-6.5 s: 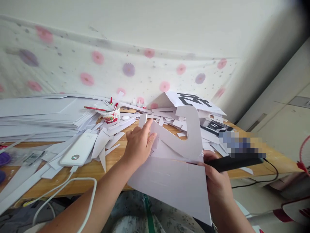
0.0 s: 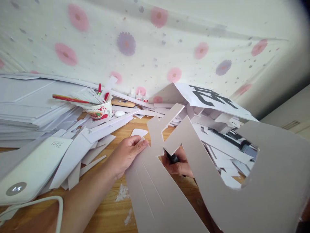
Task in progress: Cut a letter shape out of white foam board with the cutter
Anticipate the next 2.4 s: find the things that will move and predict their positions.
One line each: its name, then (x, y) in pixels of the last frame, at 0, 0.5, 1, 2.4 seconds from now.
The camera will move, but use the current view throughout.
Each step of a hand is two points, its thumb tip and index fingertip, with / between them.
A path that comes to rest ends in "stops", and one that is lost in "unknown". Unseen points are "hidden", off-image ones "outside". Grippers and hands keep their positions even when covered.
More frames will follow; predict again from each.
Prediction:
white foam board with letter cutout: (194, 178) (192, 165) (196, 169) (185, 168)
black handheld cutter: (171, 157) (171, 155) (170, 153) (180, 147)
left hand: (151, 139)/(143, 150) (144, 132)/(141, 144) (149, 138)/(145, 148) (150, 137)/(147, 148)

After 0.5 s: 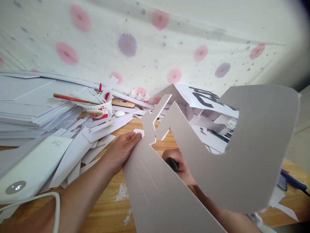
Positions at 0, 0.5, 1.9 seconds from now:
white foam board with letter cutout: (191, 165) (195, 169) (184, 167)
black handheld cutter: (170, 155) (170, 153) (180, 147)
left hand: (145, 133)/(141, 144) (149, 138)/(145, 148) (150, 137)/(147, 148)

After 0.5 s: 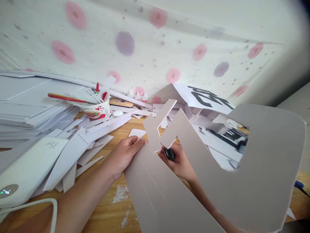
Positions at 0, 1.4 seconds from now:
white foam board with letter cutout: (194, 170) (183, 168)
black handheld cutter: (169, 153) (179, 147)
right hand: (159, 151)/(167, 157) (166, 144)/(165, 143)

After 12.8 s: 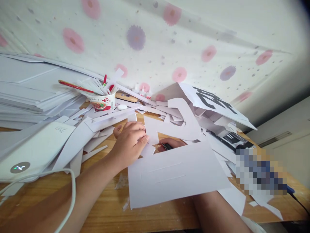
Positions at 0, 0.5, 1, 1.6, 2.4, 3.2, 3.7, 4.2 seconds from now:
white foam board with letter cutout: (170, 159) (174, 159) (160, 147) (166, 150) (170, 155) (185, 162) (170, 157) (166, 131)
black handheld cutter: hidden hidden (199, 129) (212, 131) (219, 139) (230, 143) (212, 139) (215, 134)
left hand: (147, 135)/(145, 144) (149, 136)/(147, 144) (141, 130)/(140, 137) (144, 131)/(141, 138) (148, 133)/(145, 140) (157, 141)/(150, 151) (149, 137)/(146, 143) (131, 116)/(126, 112)

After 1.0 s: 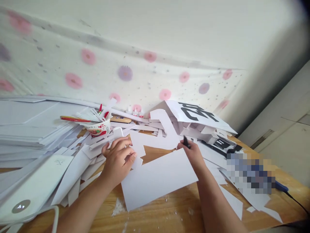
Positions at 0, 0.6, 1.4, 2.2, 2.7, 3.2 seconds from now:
white foam board with letter cutout: (153, 165) (156, 167) (159, 171) (172, 176) (161, 174) (157, 148)
black handheld cutter: (186, 142) (192, 144) (198, 150) (202, 154) (193, 151) (197, 145)
left hand: (133, 152)/(134, 159) (136, 152)/(135, 159) (139, 154)/(138, 160) (148, 160)/(144, 171) (142, 157)/(140, 163) (124, 141)/(120, 137)
right hand: (179, 140)/(177, 143) (181, 144)/(182, 149) (189, 149)/(189, 153) (201, 151)/(196, 153) (185, 146)/(183, 149) (190, 139)/(189, 141)

